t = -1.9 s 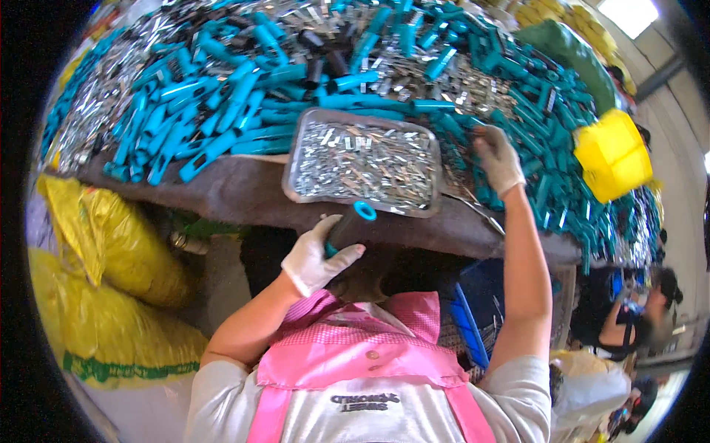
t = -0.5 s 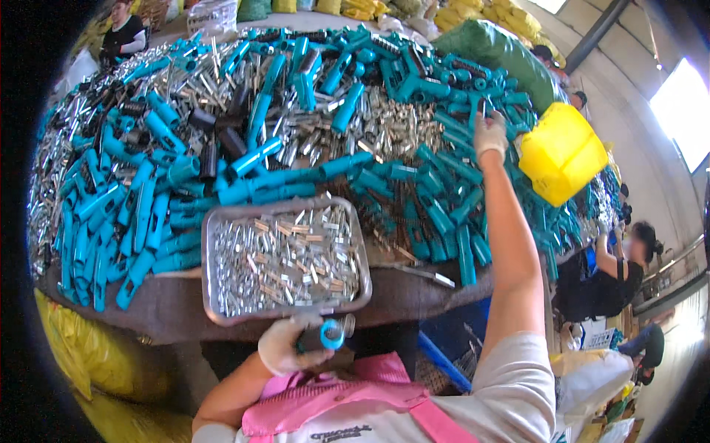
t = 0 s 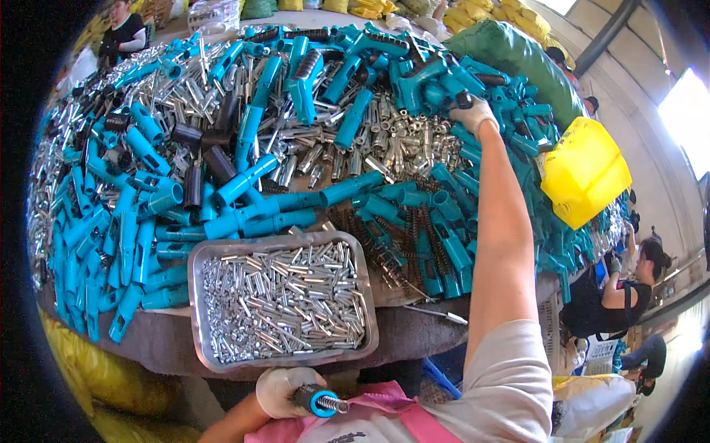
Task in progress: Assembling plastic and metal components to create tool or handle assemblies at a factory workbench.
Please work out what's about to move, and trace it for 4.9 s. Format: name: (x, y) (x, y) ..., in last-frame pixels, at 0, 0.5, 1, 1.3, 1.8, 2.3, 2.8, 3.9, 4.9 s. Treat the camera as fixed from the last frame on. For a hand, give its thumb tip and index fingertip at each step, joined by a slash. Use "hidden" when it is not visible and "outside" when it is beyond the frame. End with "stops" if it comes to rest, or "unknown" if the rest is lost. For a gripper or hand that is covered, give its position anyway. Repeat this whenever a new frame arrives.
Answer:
black and teal tool barrel with metal tip: (313, 399) (316, 381) (318, 427) (328, 442) (295, 409) (312, 430) (323, 431) (255, 430) (291, 391)
teal pistol-grip handle: (446, 84) (402, 225) outside outside (357, 440) outside outside outside (276, 442)
coil spring: (334, 404) (346, 365) (348, 417) hidden hidden hidden hidden hidden hidden
left hand: (324, 415)/(321, 386) (325, 399)/(308, 368) outside/(319, 420) outside (295, 421)/(292, 404) (309, 438)/(304, 418) (319, 442)/(313, 421) (239, 406)/(251, 432) (291, 396)/(301, 378)
right hand: (450, 114)/(457, 103) (408, 236)/(412, 202) (399, 433)/(385, 414) (380, 437)/(365, 436) (371, 437)/(352, 414) (400, 431)/(366, 404) outside/(375, 428) outside/(317, 433) (419, 161)/(411, 154)

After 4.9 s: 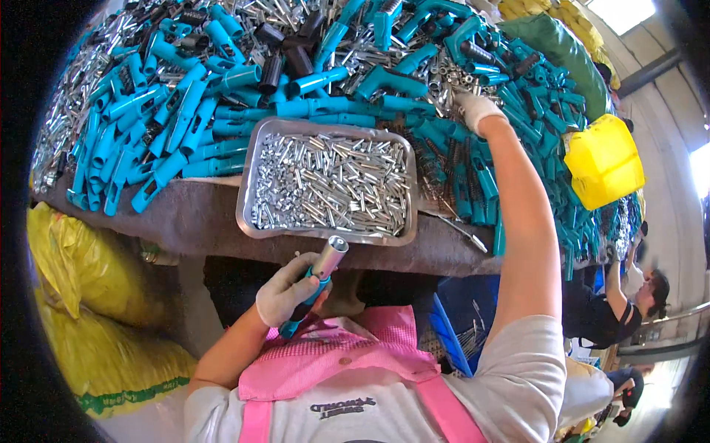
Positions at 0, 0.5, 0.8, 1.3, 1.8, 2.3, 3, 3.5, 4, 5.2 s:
black and teal tool barrel with metal tip: (317, 276) (325, 299) (311, 318) (309, 319) (297, 312) (286, 310) (290, 324) (278, 325) (266, 319) (334, 313)
teal pistol-grip handle: (291, 326) (256, 319) (235, 314) (225, 316) (206, 301) (192, 285) (206, 321) (192, 310) (181, 277) (356, 327)
small metal nozzle: hidden (385, 277) (397, 295) (375, 309) (366, 310) (363, 321) (345, 315) (342, 327) (339, 339) hidden
left hand: (317, 278)/(329, 265) (335, 308)/(344, 293) (335, 327)/(338, 302) (326, 322)/(330, 304) (317, 322)/(319, 302) (309, 325)/(311, 306) (315, 330)/(315, 309) (308, 332)/(310, 313) (305, 340)/(316, 327) (327, 306)/(327, 304)
right hand: (467, 108)/(460, 102) (396, 282)/(379, 272) (396, 309)/(390, 289) (381, 316)/(368, 303) (366, 316)/(360, 292) (361, 313)/(347, 312) (348, 321)/(343, 303) (342, 326)/(345, 310) (328, 344)/(345, 349) (345, 345)/(355, 331)

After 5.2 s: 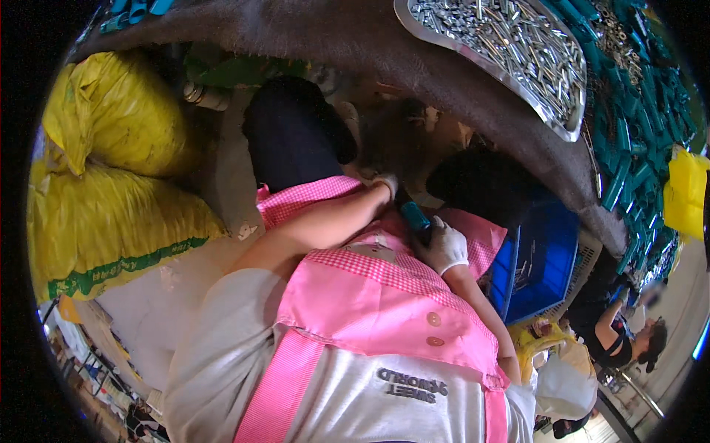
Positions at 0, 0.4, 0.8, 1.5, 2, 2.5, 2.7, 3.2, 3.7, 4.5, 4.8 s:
black and teal tool barrel with metal tip: (401, 196) (400, 200) (397, 193) (398, 196) (396, 191) (402, 199) (402, 199) (406, 174) (404, 170) (402, 164) (485, 233)
teal pistol-grip handle: (418, 220) (417, 224) (411, 217) (413, 220) (411, 214) (419, 224) (418, 223) (404, 183) (403, 181) (403, 178) (519, 250)
left hand: (387, 187)/(388, 185) (390, 193)/(391, 192) (388, 191)/(388, 190) (393, 190)/(392, 191) (392, 185)/(391, 187) (401, 181)/(400, 184) (400, 179)/(401, 182) (422, 164)/(423, 160) (418, 163)/(405, 159) (411, 153)/(404, 158) (459, 235)/(485, 209)
right hand: (413, 237)/(429, 224) (414, 233)/(427, 216) (412, 227)/(426, 210) (413, 231)/(428, 212) (411, 224)/(425, 202) (417, 232)/(431, 214) (417, 231)/(431, 210) (411, 198)/(420, 177) (408, 193)/(408, 194) (413, 193)/(416, 184) (512, 286)/(545, 267)

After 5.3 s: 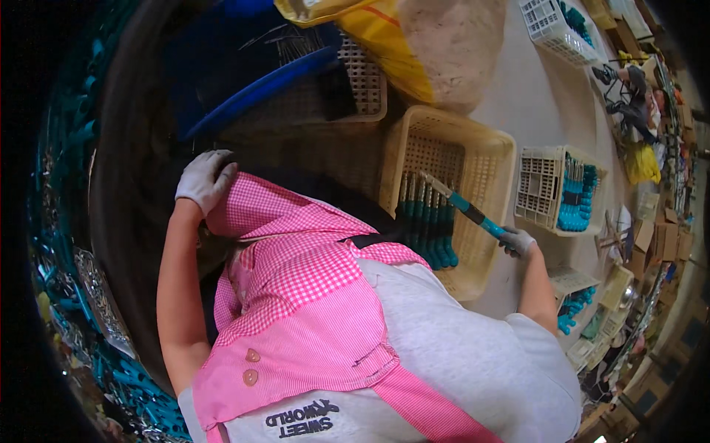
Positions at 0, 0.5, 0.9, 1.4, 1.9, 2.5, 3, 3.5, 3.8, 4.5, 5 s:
short metal sleeve: hidden hidden hidden hidden hidden hidden hidden hidden (78, 317) (89, 329) (96, 337)
teal pistol-grip handle: (66, 260) (66, 260) (66, 260) (66, 260) (66, 260) (61, 245) (59, 234) hidden hidden hidden hidden
left hand: (232, 164)/(226, 155) (223, 197)/(217, 172) (218, 252)/(200, 239) (131, 259)/(116, 253) (95, 277)/(87, 274) (98, 281)/(91, 273) (95, 278)/(87, 268) (94, 351)/(85, 364) (83, 318)/(77, 320) (94, 300)/(88, 294) (98, 338)/(89, 338)
right hand: (501, 235)/(498, 230) (440, 156)/(444, 158) (394, 164)/(392, 161) (301, 143)/(293, 139) (80, 275)/(79, 271) (82, 264)/(80, 257) (76, 254)/(77, 259) (63, 274)/(61, 270) (75, 309)/(78, 303) (63, 218)/(59, 212) (76, 289)/(76, 277)

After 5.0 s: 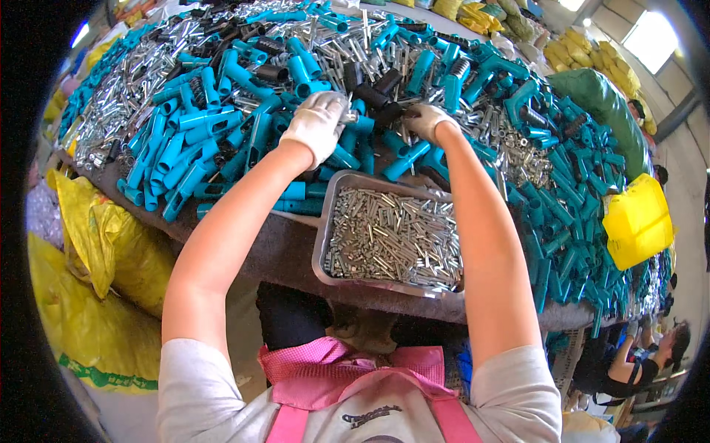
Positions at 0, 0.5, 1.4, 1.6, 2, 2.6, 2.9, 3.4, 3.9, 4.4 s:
slotted metal tube: hidden (444, 162) (433, 366) (446, 362) (435, 362) (421, 351) stops
short metal sleeve: (345, 116) (349, 202) hidden hidden hidden hidden hidden hidden hidden hidden
left hand: (343, 120)/(352, 99) (333, 182)/(348, 177) (445, 355)/(454, 352) (448, 362)/(454, 355) (435, 360)/(440, 354) (421, 348)/(424, 345) (419, 349)/(422, 347) stops
right hand: (406, 112)/(411, 113) (491, 191)/(482, 181) (468, 349)/(456, 334) (476, 349)/(470, 332) (490, 361)/(497, 355) (471, 381)/(474, 379) (474, 389)/(475, 385) (473, 393)/(470, 388) (473, 372)/(477, 364) (478, 390)/(476, 391)

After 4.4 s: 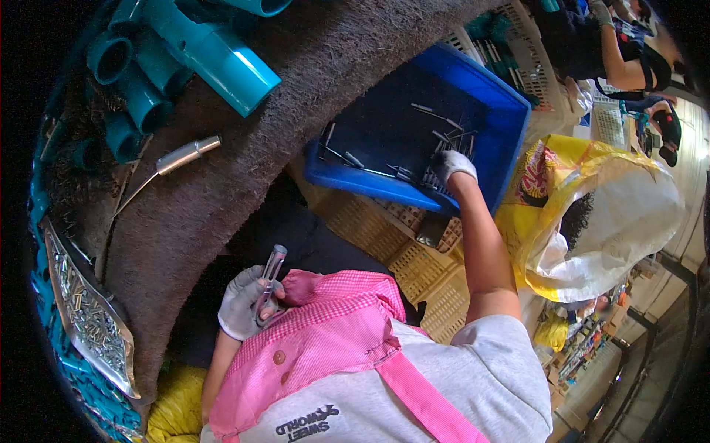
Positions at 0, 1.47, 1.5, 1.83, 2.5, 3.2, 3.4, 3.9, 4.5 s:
slotted metal tube: (268, 281) (240, 336) (238, 341) (238, 358) (251, 362) (257, 358) (259, 351) (242, 350) (213, 345)
thin metal piston rod: hidden (322, 259) (314, 264) (270, 317) (273, 331) (263, 343) (263, 336) hidden hidden
left hand: (261, 282)/(265, 270) (230, 349)/(235, 321) (228, 354)/(232, 326) (232, 368)/(236, 344) (248, 376)/(256, 344) (251, 376)/(260, 350) (253, 360)/(260, 337) (238, 363)/(240, 339) (214, 355)/(206, 334)
right hand: (437, 162)/(437, 162) (364, 262)/(357, 244) (359, 265)/(351, 248) (298, 320)/(281, 307) (292, 338)/(280, 326) (270, 334)/(263, 324) (265, 336)/(255, 322) (240, 339)/(230, 317) (98, 164)/(73, 136)

